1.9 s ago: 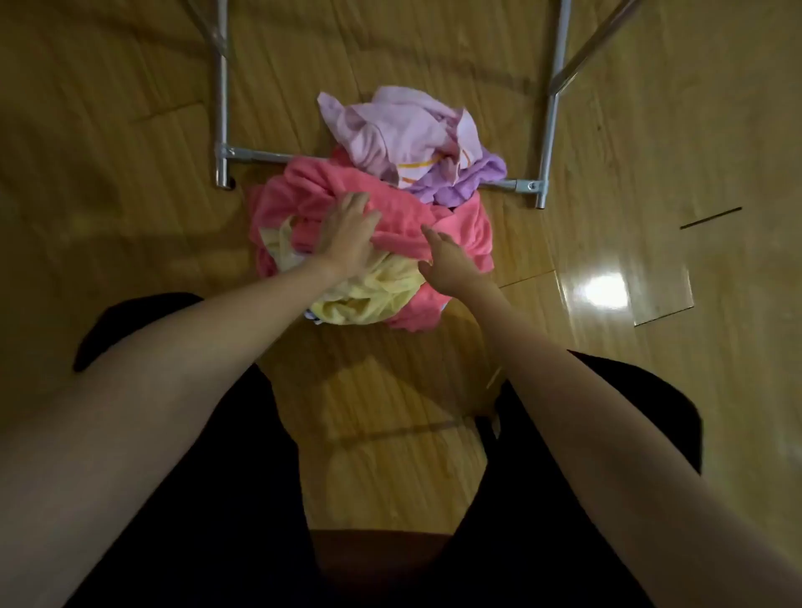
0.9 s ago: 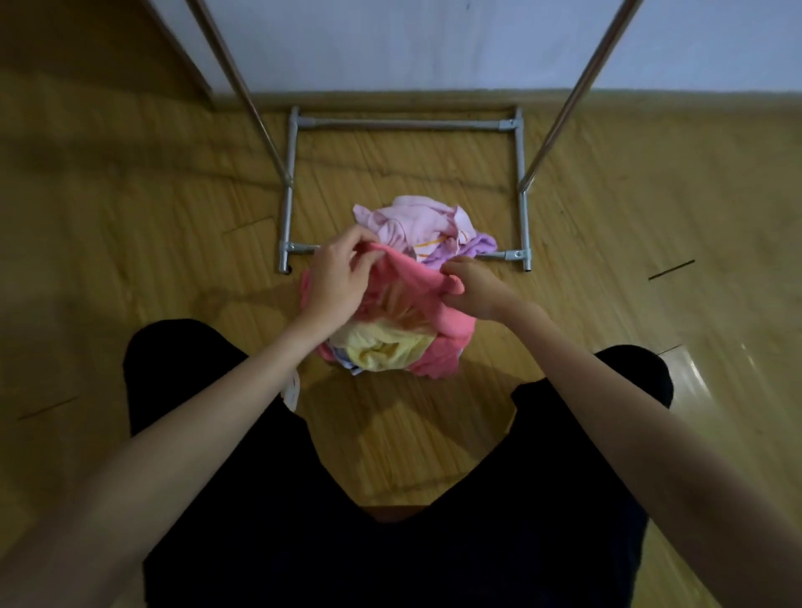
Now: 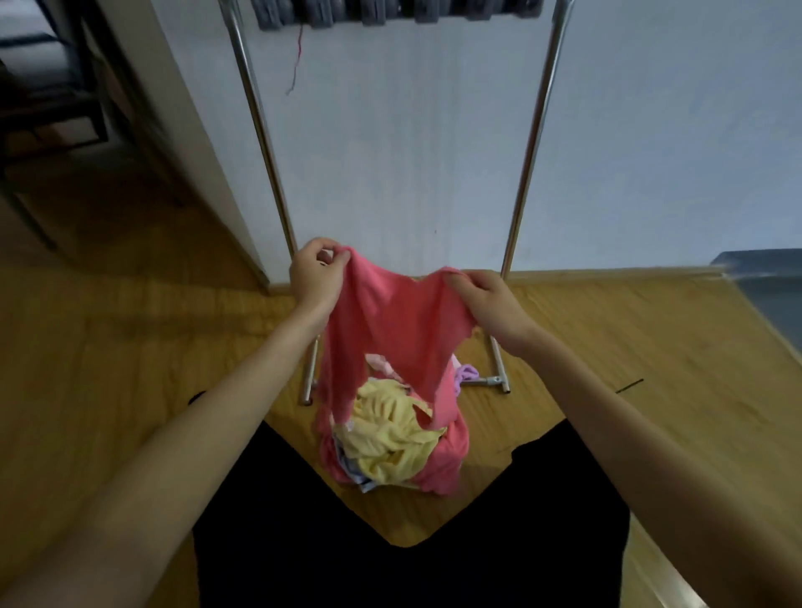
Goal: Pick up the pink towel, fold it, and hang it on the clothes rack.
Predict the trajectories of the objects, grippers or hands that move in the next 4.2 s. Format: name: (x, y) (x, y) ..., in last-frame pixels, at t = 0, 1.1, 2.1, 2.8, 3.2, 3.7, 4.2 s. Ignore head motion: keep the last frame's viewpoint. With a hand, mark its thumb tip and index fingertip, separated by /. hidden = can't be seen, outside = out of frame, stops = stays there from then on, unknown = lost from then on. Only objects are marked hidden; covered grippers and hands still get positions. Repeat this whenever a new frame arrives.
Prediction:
pink towel: (399, 318) (397, 290) (373, 286) (361, 296) (361, 290) (377, 295) (384, 264)
left hand: (346, 252)/(343, 252) (377, 289)/(384, 287) (319, 200)/(327, 207) (329, 196)/(335, 203) (310, 189)/(318, 196) (321, 217)/(314, 219) (332, 156)/(359, 144)
right hand: (446, 272)/(438, 301) (424, 178)/(422, 194) (427, 251)/(426, 247) (367, 313)/(373, 313) (395, 286)/(399, 288) (430, 233)/(434, 229) (463, 148)/(457, 134)

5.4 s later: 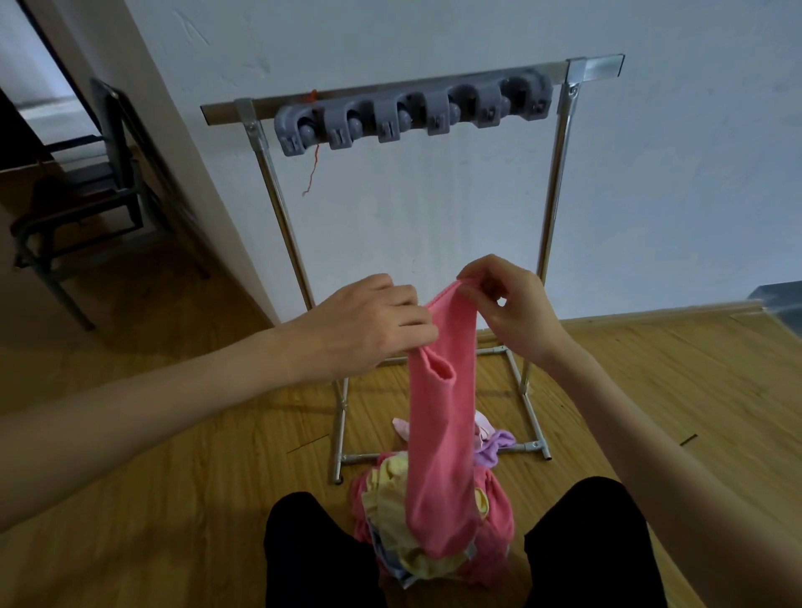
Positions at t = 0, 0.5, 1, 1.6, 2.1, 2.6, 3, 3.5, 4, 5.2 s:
pink towel: (441, 420) (436, 405) (430, 397) (426, 349) (434, 343) (418, 373) (444, 340) (432, 376) (445, 354) (501, 246)
left hand: (420, 339)/(422, 337) (428, 297)/(424, 295) (426, 278)/(413, 281) (401, 248)/(396, 232) (423, 208)/(417, 200) (393, 402)/(395, 379) (430, 420)/(432, 414) (425, 341)/(426, 345) (467, 323)/(464, 331) (447, 248)/(475, 241)
right hand: (465, 286)/(464, 281) (473, 296)/(451, 290) (441, 290)/(437, 276) (436, 216)/(431, 208) (458, 232)/(444, 236) (421, 263)/(415, 267) (488, 228)/(476, 245) (514, 374)/(516, 371) (490, 347)/(468, 326) (571, 234)/(525, 244)

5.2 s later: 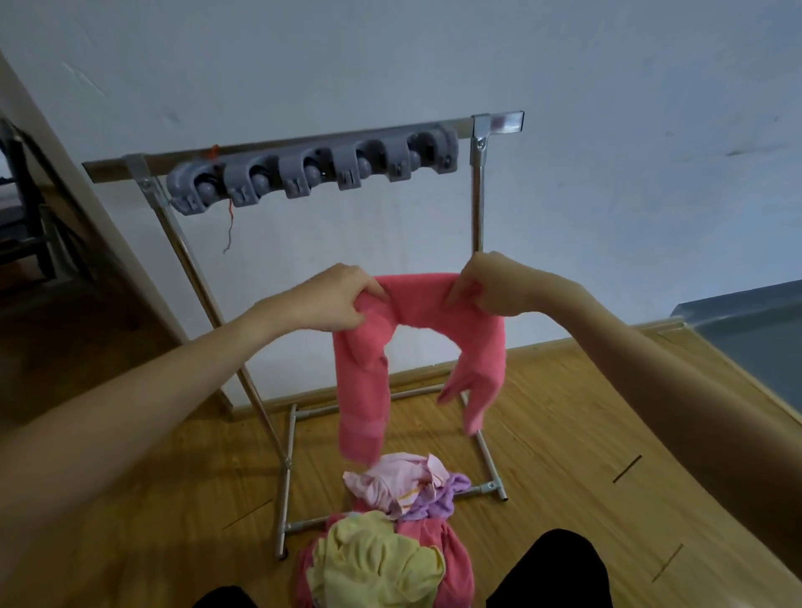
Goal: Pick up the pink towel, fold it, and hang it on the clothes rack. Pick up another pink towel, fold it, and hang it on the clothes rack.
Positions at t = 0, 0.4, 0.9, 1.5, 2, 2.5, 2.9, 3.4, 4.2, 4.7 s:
pink towel: (420, 301) (448, 144) (469, 114) (468, 227) (463, 239) (456, 244) (441, 272) stops
pink towel: (451, 560) (451, 560) (451, 560) (451, 560) (451, 560) (451, 560) (451, 560) (451, 560) (451, 560) (436, 544)
left hand: (358, 312)/(389, 301) (378, 182)/(395, 160) (409, 173)/(417, 141) (412, 226)/(441, 184) (432, 274)/(449, 239) (431, 278)/(449, 231) (397, 357)/(413, 310) (337, 509)/(332, 452) (394, 544)/(395, 530) (407, 540)/(406, 536)
right hand: (483, 291)/(439, 302) (511, 164)/(473, 163) (508, 149)/(497, 152) (487, 220)/(475, 206) (477, 247)/(465, 239) (479, 262)/(460, 240) (467, 318)/(457, 289) (424, 497)/(421, 445) (455, 560)/(451, 530) (434, 538)/(431, 522)

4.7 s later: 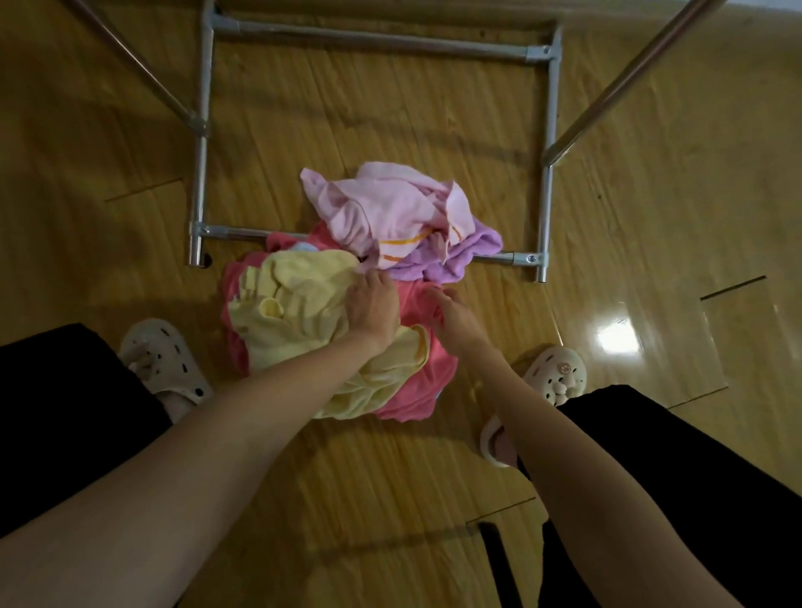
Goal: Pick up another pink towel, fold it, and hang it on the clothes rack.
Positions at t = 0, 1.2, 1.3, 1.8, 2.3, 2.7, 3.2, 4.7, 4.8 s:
pink towel: (427, 351) outside outside hidden hidden hidden hidden hidden hidden
right hand: (424, 318)/(426, 292) (472, 534)/(468, 534) (471, 582)/(478, 582) unknown

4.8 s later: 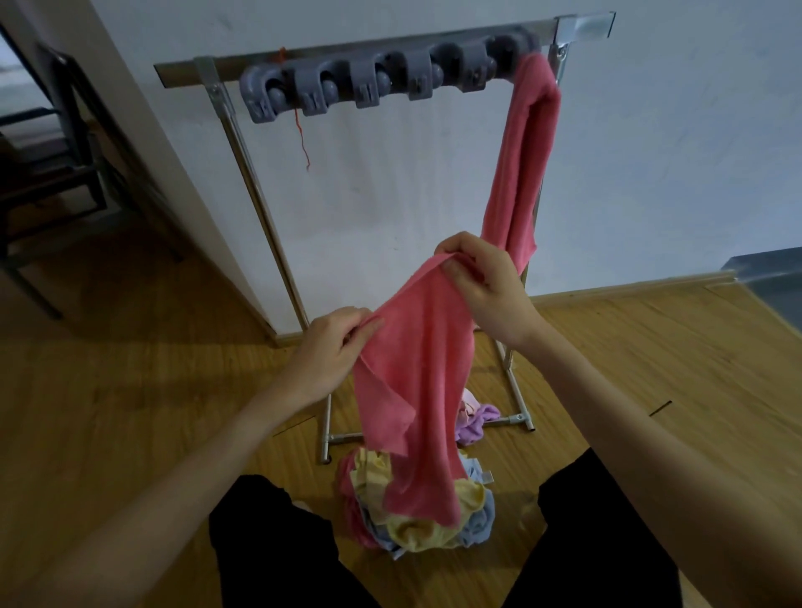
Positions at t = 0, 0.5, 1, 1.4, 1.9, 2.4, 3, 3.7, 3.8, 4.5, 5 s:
pink towel: (422, 376) (407, 393) (364, 383) (365, 392) (374, 389) (402, 395) (395, 339) (420, 337) (419, 342) (416, 386) (433, 390)
left hand: (386, 319)/(377, 337) (369, 285)/(376, 298) (359, 267)/(364, 278) (373, 268)/(380, 282) (353, 260)/(362, 276) (350, 312)/(346, 310) (333, 231)/(316, 237) (346, 253)/(366, 239) (358, 263)/(390, 236) (381, 338)/(419, 332) (421, 320)/(415, 327)
right hand: (449, 263)/(436, 261) (475, 323)/(470, 321) (404, 384)/(396, 386) (384, 369)/(363, 365) (373, 390)/(385, 387) (459, 346)/(460, 335) (467, 247)/(469, 241) (468, 211)/(453, 202) (466, 215)/(452, 202) (438, 261)/(424, 258) (454, 263)/(444, 260)

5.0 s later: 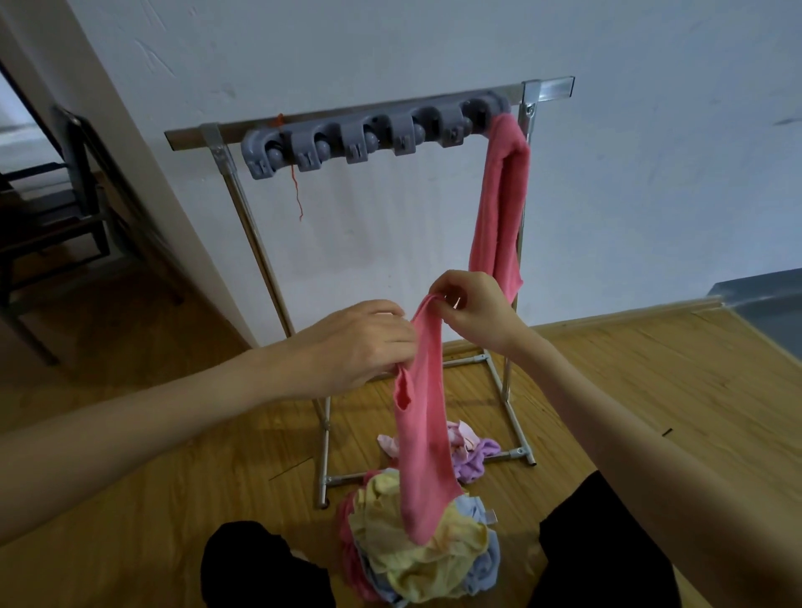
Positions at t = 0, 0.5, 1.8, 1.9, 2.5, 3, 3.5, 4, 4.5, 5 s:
pink towel: (424, 426) (415, 422) (419, 407) (418, 408) (422, 364) (416, 407) (442, 413) (467, 409) (468, 359) (499, 170)
left hand: (408, 358)/(403, 365) (419, 325)/(409, 324) (420, 297)/(407, 291) (410, 313)/(393, 282) (427, 428)/(425, 418) (416, 375)/(396, 384) (469, 382)/(463, 392) (460, 398)/(452, 400) (420, 341)/(435, 357) (431, 192)/(467, 166)
right hand: (440, 303)/(430, 300) (431, 310)/(429, 308) (436, 294)/(431, 287) (431, 294)/(425, 289) (451, 267)/(445, 264) (504, 389)/(502, 379) (496, 406)/(459, 366) (506, 397)/(508, 394) (537, 356)/(505, 364) (575, 169)/(536, 167)

